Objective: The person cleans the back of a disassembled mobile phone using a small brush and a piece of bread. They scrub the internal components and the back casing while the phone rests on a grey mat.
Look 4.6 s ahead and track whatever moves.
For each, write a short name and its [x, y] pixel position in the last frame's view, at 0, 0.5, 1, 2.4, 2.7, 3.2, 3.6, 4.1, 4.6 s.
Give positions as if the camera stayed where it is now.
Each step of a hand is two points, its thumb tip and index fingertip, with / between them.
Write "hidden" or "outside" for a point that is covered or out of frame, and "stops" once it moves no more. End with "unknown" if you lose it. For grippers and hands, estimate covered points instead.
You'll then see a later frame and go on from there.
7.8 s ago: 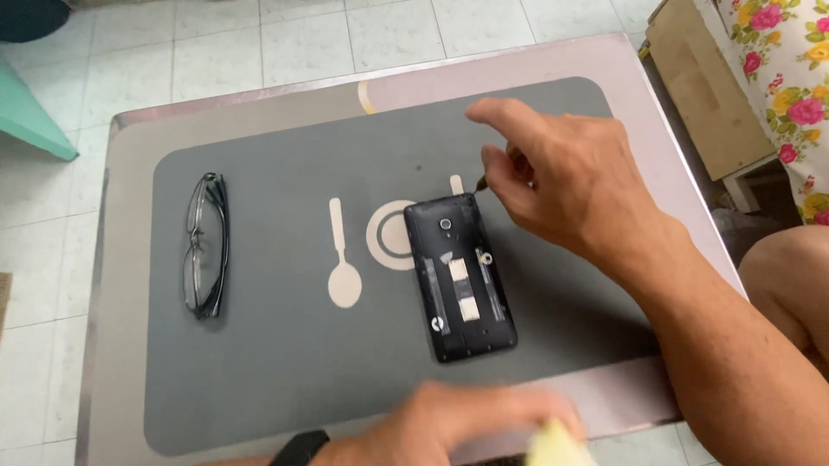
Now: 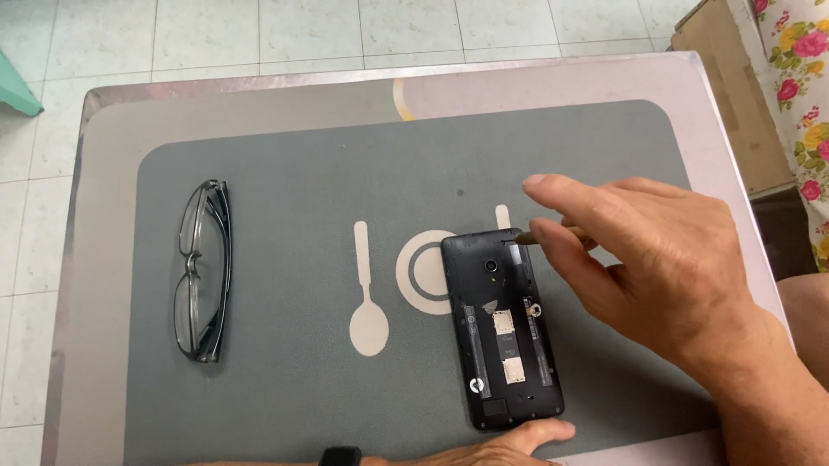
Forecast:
small brass-coloured screwdriver: [560, 234] [553, 232] [513, 235] [540, 229] [550, 220] [546, 222] [546, 226] [550, 229] [540, 230]
right hand: [549, 214]/[538, 192] [559, 217]/[519, 190] [536, 203]/[481, 179] [546, 225]/[487, 189] [539, 209]/[512, 175] [529, 231]/[501, 175] [541, 222]/[499, 177] [517, 219]/[504, 181] [545, 236]/[497, 184]

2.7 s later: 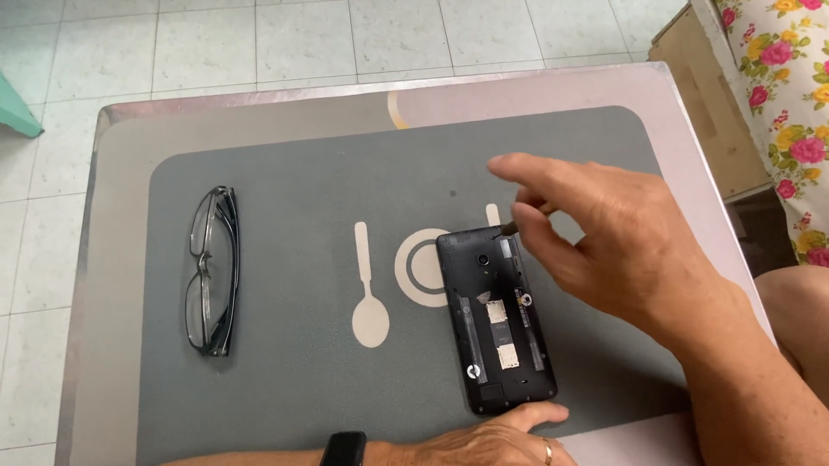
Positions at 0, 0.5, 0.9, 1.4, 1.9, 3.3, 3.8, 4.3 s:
small brass-coloured screwdriver: [539, 212] [535, 214] [536, 217] [539, 220] [530, 222] [513, 231] [534, 220] [515, 228]
left hand: outside outside/[556, 417] outside outside outside/[556, 415] outside/[558, 416] outside outside
right hand: [528, 204]/[503, 173] [521, 224]/[492, 172] [531, 215]/[491, 174] [509, 213]/[496, 178] [535, 228]/[490, 180] [537, 235]/[474, 196] [515, 217]/[497, 185] [528, 228]/[483, 191]

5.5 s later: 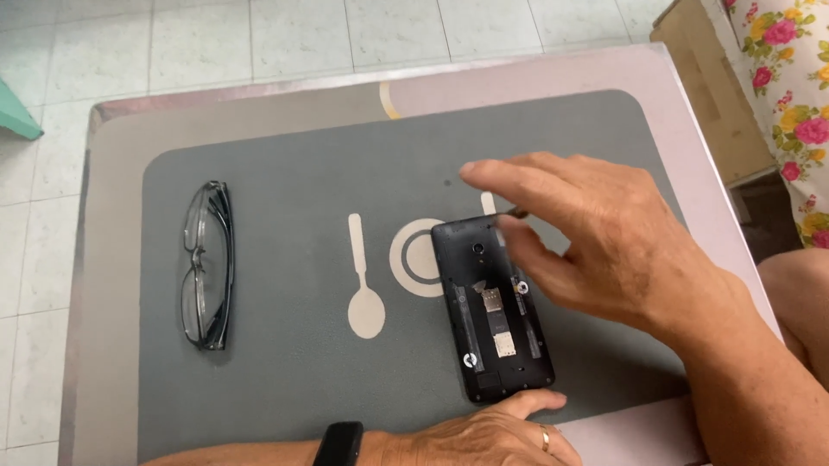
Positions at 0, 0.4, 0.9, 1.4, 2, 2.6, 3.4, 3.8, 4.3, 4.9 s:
small brass-coloured screwdriver: [518, 212] [520, 213] [521, 209] [516, 214] [522, 211] [532, 206] [527, 206] [540, 207] [523, 210] [506, 221]
left hand: outside outside outside outside/[561, 411] outside [535, 465]/[556, 404] outside/[560, 408] [534, 465]/[558, 406] [535, 465]/[557, 406] outside/[563, 424]
right hand: [514, 215]/[470, 174] [495, 214]/[475, 177] [523, 196]/[486, 166] [533, 219]/[470, 178] [523, 216]/[481, 172] [503, 199]/[490, 160] [509, 210]/[482, 157] [503, 201]/[496, 163] [519, 199]/[486, 166] [535, 225]/[461, 188]

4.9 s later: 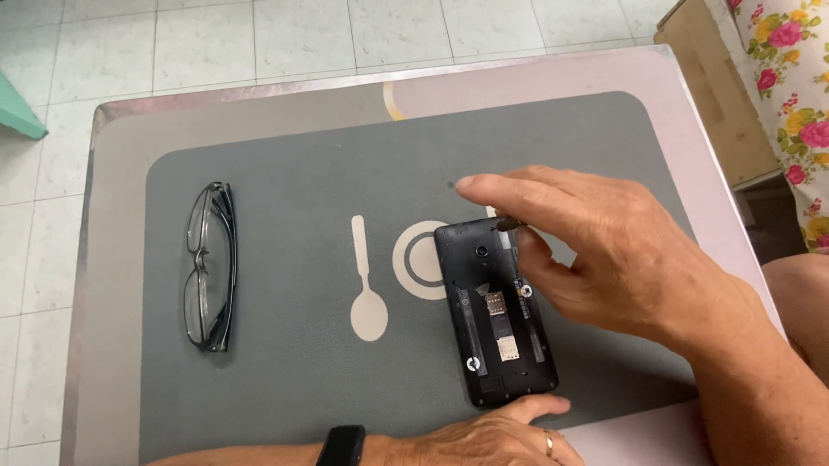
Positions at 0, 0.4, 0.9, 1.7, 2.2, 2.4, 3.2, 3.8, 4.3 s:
small brass-coloured screwdriver: [513, 223] [517, 214] [533, 208] [548, 190] [487, 211] [486, 208] [445, 221] [464, 213] [470, 208]
left hand: outside/[567, 426] outside/[566, 411] outside/[569, 423] [552, 459]/[582, 398] [557, 464]/[583, 451] [568, 449]/[585, 449] [561, 464]/[592, 421] outside/[588, 403] outside/[583, 402]
right hand: [541, 227]/[467, 188] [527, 209]/[483, 173] [514, 210]/[491, 164] [522, 166]/[505, 133] [492, 185]/[460, 163] [488, 181]/[457, 163] [454, 197]/[417, 178] [449, 210]/[418, 184] [460, 206]/[426, 173]

